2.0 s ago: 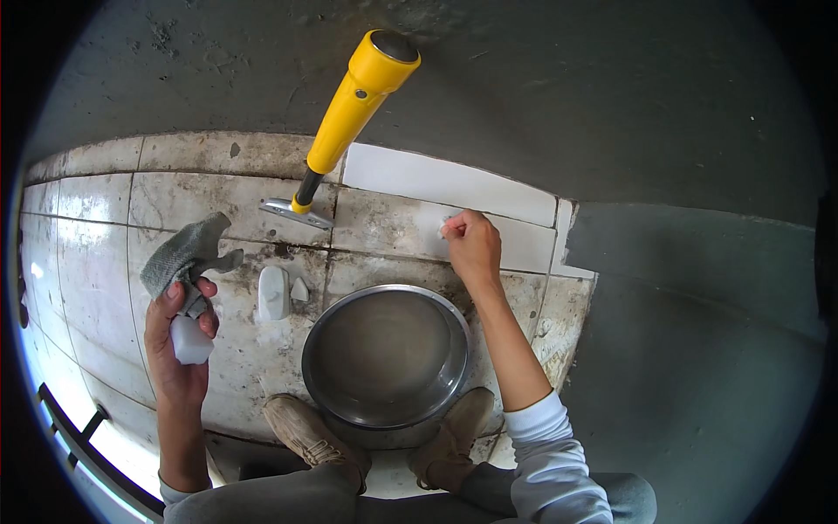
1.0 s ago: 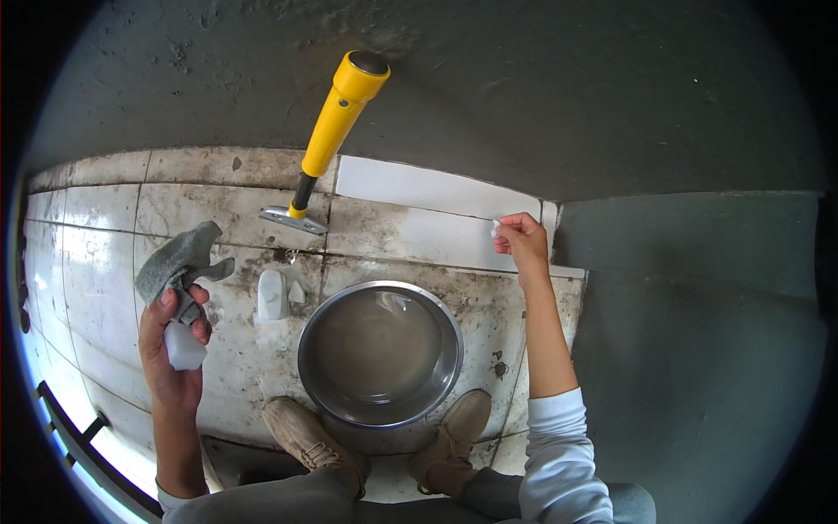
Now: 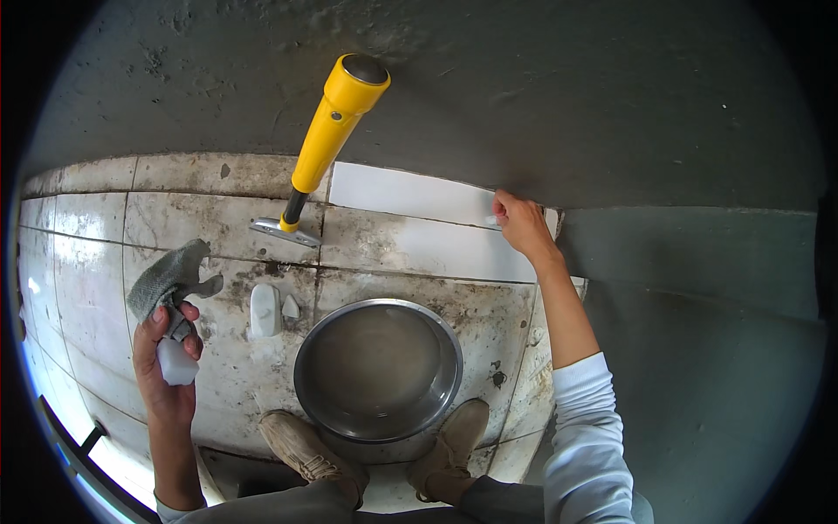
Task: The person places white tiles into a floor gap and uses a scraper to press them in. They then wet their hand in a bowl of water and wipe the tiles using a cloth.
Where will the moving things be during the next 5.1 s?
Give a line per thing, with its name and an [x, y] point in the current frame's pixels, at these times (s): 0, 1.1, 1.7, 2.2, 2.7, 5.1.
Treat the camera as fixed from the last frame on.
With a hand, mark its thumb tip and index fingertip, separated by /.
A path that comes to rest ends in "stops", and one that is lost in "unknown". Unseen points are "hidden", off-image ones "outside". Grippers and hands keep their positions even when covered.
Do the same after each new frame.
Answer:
small white sponge piece: [492, 217] [513, 245] [422, 240] [511, 241] [486, 241] [431, 257]
right hand: [505, 219]/[500, 212] [513, 245]/[513, 238] [431, 243]/[430, 240] [512, 239]/[514, 238] [488, 237]/[489, 235] [436, 261]/[430, 246]

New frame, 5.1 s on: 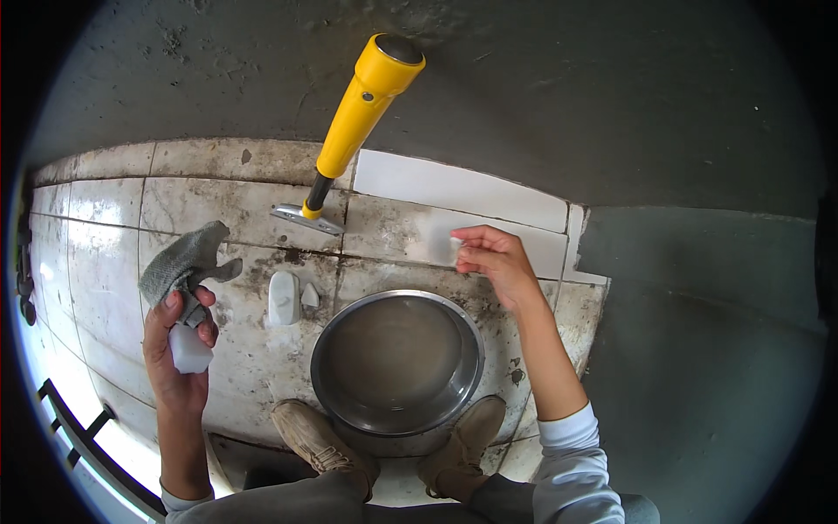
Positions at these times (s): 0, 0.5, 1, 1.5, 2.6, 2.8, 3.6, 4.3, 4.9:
small white sponge piece: [456, 249] [459, 253] [440, 253] [434, 268] hidden hidden hidden hidden [534, 258]
right hand: [461, 253]/[455, 238] [464, 258]/[473, 243] [442, 255]/[448, 241] [439, 278]/[435, 247] [389, 364]/[382, 354] [394, 362]/[382, 339] [401, 365]/[382, 348] [390, 370]/[384, 360] [536, 260]/[537, 253]

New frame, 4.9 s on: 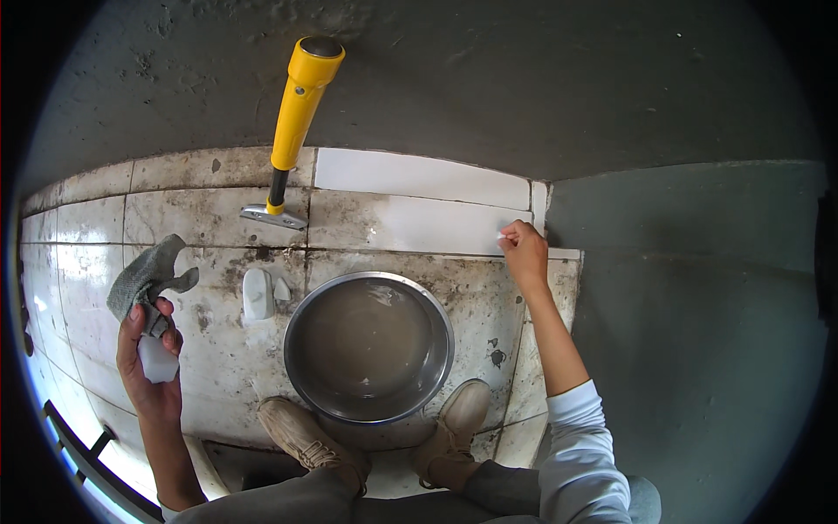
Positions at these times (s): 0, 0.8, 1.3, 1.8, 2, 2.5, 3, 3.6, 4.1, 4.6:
small white sponge piece: [501, 238] [498, 215] [451, 202] [391, 199] [390, 203] [502, 217] [472, 187] [412, 184] [340, 179] [333, 193]
right hand: [504, 240]/[504, 234] [497, 217]/[499, 211] [459, 204]/[455, 200] [396, 202]/[395, 197] [397, 204]/[394, 197] [506, 217]/[504, 213] [478, 189]/[474, 181] [419, 190]/[418, 181] [349, 180]/[351, 173] [346, 188]/[347, 180]

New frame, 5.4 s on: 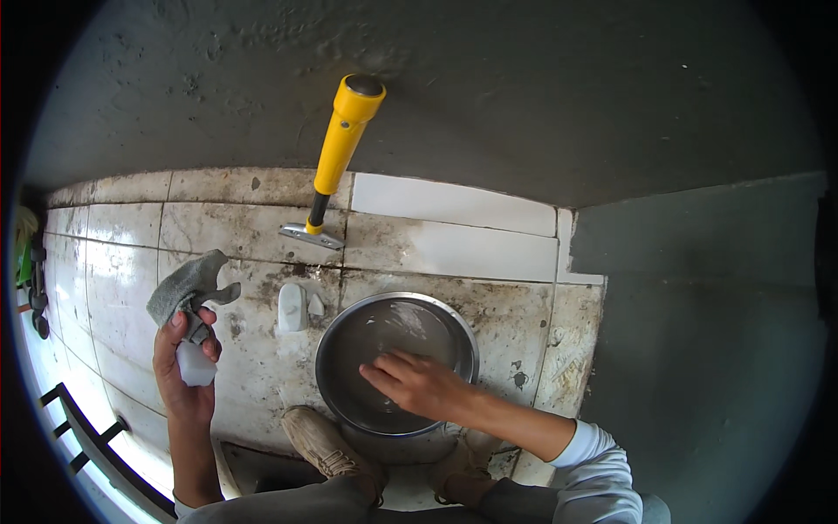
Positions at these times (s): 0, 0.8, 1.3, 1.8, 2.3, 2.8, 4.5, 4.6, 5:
small white sponge piece: hidden hidden hidden hidden hidden [299, 299] [294, 288] [292, 284] [284, 277]
left hand: [173, 314]/[190, 304] [171, 318]/[185, 307] [174, 317]/[190, 310] [177, 317]/[194, 303] [176, 317]/[196, 298] [180, 314]/[197, 296] [183, 308]/[201, 293] stops
right hand: [390, 382]/[366, 367] [393, 377]/[381, 367] [412, 364]/[385, 345] [410, 365]/[391, 345] [395, 363]/[391, 356] [316, 286]/[308, 286] [309, 281]/[307, 280] [309, 277]/[306, 277] [321, 266]/[318, 257]

